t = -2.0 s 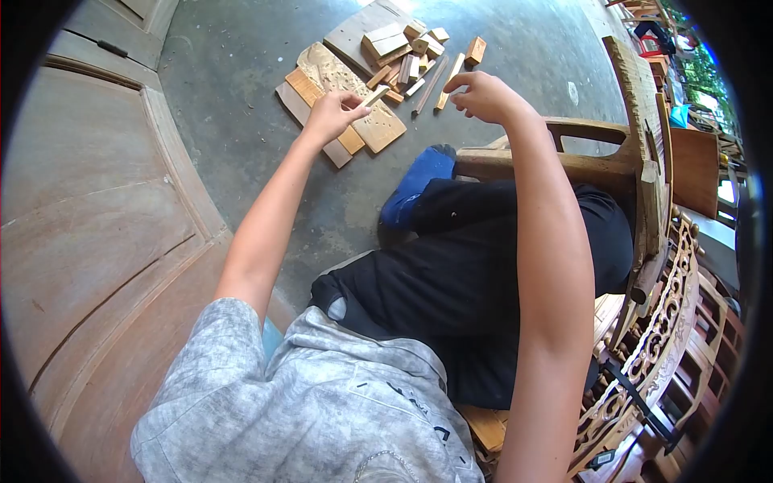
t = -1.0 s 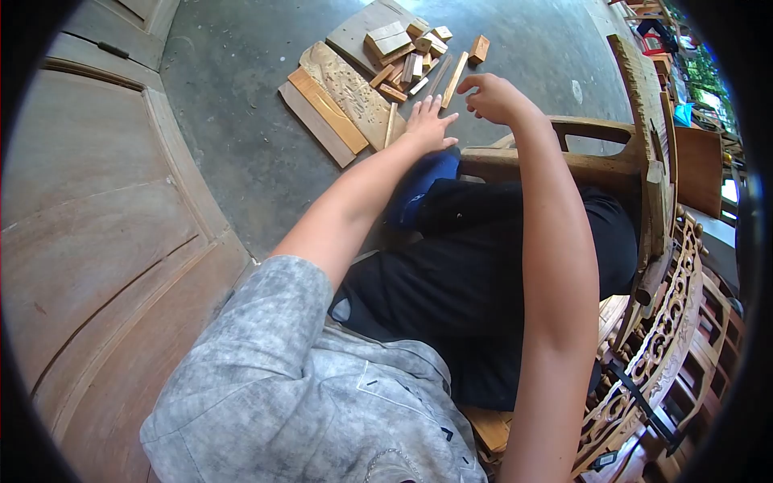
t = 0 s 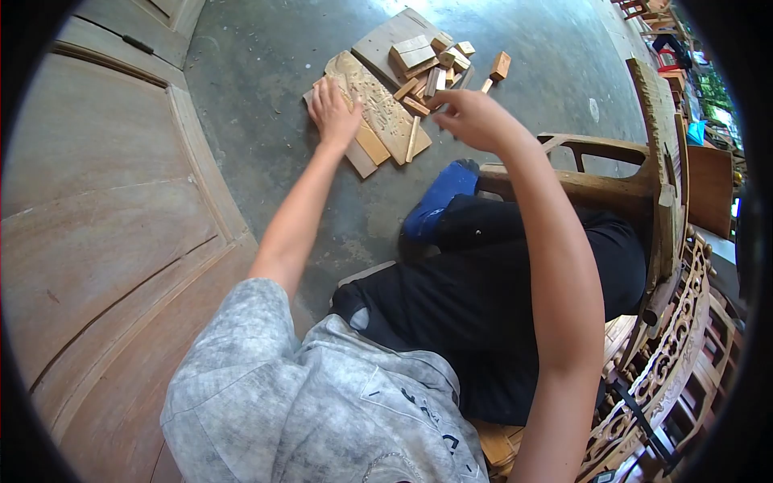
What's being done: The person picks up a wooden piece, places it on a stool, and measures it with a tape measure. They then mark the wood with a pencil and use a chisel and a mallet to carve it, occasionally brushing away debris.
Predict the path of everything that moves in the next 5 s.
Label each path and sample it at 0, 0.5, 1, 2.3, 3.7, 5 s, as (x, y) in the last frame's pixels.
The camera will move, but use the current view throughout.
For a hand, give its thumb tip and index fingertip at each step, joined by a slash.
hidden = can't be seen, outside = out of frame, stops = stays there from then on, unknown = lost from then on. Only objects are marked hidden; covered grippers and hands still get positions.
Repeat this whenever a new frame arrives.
flat dark brown wooden plank: (347, 141) (341, 140) (356, 163) (652, 171) (720, 268) (717, 254)
left hand: (363, 103)/(335, 78) (350, 105)/(314, 80) (350, 133)/(315, 123) (402, 39)/(386, 15) (705, 283)/(708, 257) (708, 260)/(708, 250)
right hand: (440, 118)/(435, 109) (445, 132)/(443, 122) (429, 144)/(431, 129) (474, 82)/(479, 63) unknown

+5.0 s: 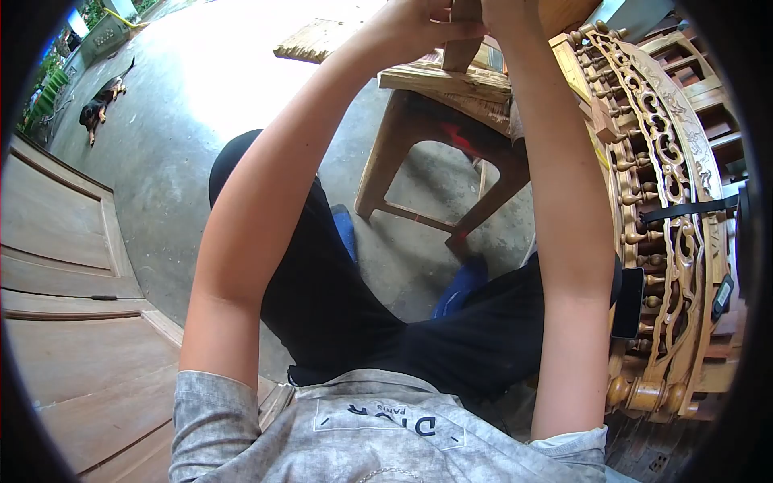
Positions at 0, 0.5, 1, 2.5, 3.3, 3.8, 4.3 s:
flat dark brown wooden plank: (466, 12) (471, 12) outside outside stops
left hand: (473, 29)/(475, 24) (477, 30)/(476, 25) (487, 32)/(472, 17) stops
right hand: outside outside (514, 90)/(558, 81) unknown

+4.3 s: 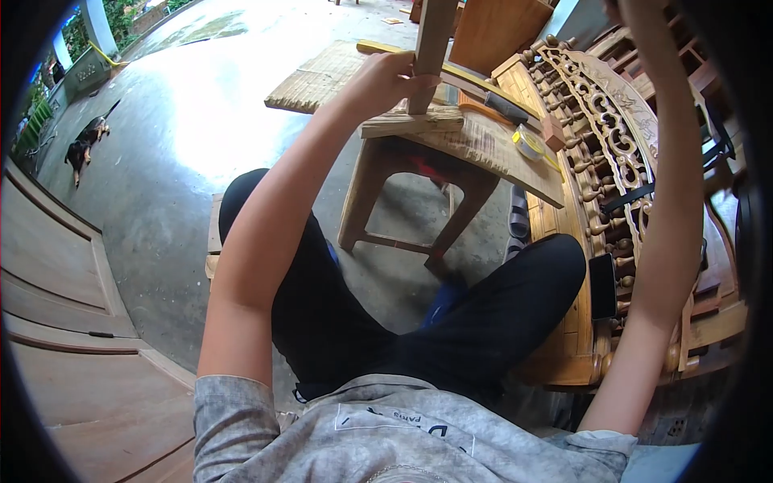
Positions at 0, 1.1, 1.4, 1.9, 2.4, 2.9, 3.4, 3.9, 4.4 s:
flat dark brown wooden plank: (435, 34) (437, 39) (435, 43) (432, 56) (433, 53) (433, 54) (433, 57) (437, 47) (437, 45)

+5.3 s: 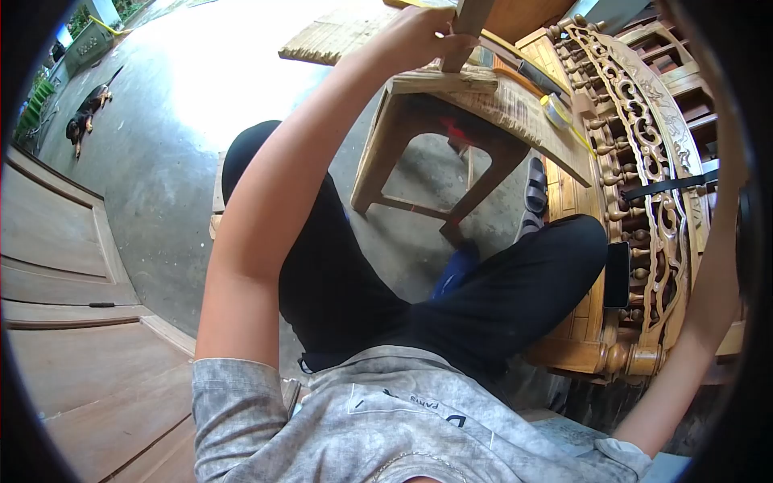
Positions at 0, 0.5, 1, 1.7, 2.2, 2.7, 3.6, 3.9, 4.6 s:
flat dark brown wooden plank: (472, 12) (468, 28) (470, 25) (474, 18) (467, 39) (452, 37) (506, 218) (521, 211) (481, 57)
brown cylindrical wooden mallet: hidden hidden hidden (636, 39) (547, 77) (537, 88) stops
small reddish wooden block: (582, 105) (582, 105) (582, 105) (582, 105) (582, 105) (582, 105) (509, 214) (494, 234) (582, 107)
left hand: (473, 42)/(462, 35) (475, 42)/(464, 35) (476, 39)/(467, 30) (478, 42)/(466, 37) (480, 40)/(471, 42) (460, 20)/(455, 14) (478, 224)/(483, 221) (502, 220)/(498, 213) (487, 73)/(481, 67)

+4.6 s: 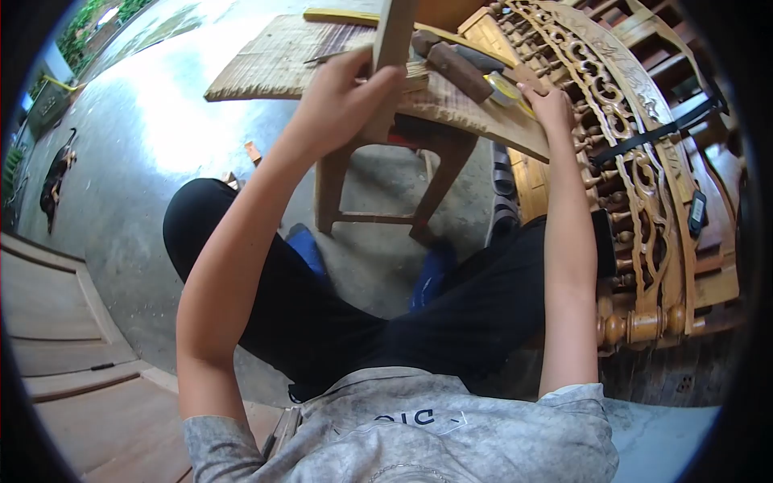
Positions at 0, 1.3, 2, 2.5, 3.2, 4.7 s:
flat dark brown wooden plank: (391, 54) (251, 55) (232, 56) (226, 68) (351, 43) (398, 45)
worn pale wooden backing block: (405, 80) (381, 88) (534, 79) (535, 84) (392, 93) (386, 101)
wide scarred wooden work board: (405, 72) (405, 72) (380, 76) (378, 88) (372, 87) (372, 87)
left hand: (398, 71)/(396, 65) (244, 24)/(257, 36) (237, 54)/(241, 64) (226, 71)/(229, 85) (348, 6)/outside (409, 45)/(402, 20)
right hand: (518, 84)/(540, 97) (416, 105)/(434, 72) (549, 96)/(546, 101) (556, 100)/(548, 104) (431, 113)/(442, 81) (428, 114)/(433, 86)

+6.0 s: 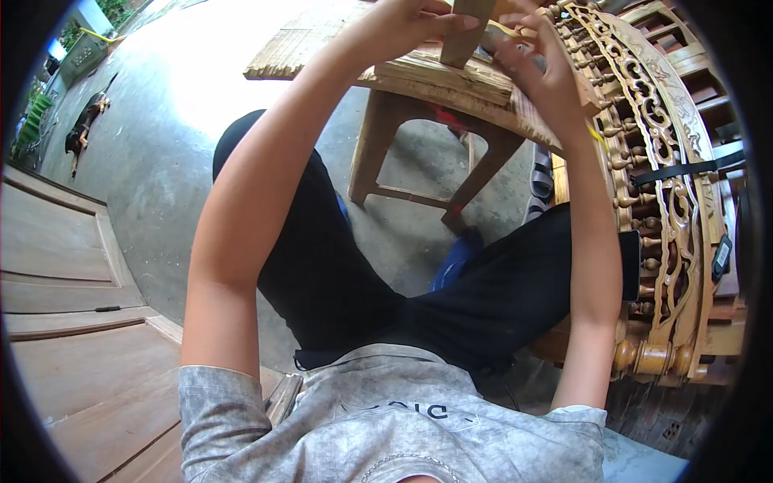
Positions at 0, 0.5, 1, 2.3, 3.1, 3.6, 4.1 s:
flat dark brown wooden plank: (471, 14) (447, 31) (449, 42) (458, 22) (344, 7) (325, 37) (324, 42)
slim olive marking pencil: (406, 36) (406, 36) (406, 36) (406, 36) (406, 36) (406, 34) (452, 29)
left hand: (477, 21)/(475, 4) (423, 73)/(421, 47) (417, 76)/(408, 58) (413, 73)/(404, 58) outside/(349, 3) (322, 25)/(299, 51) (504, 75)/(527, 23)
right hand: (504, 39)/(497, 16) outside outside outside outside (437, 43)/(441, 36) (520, 63)/(517, 50)

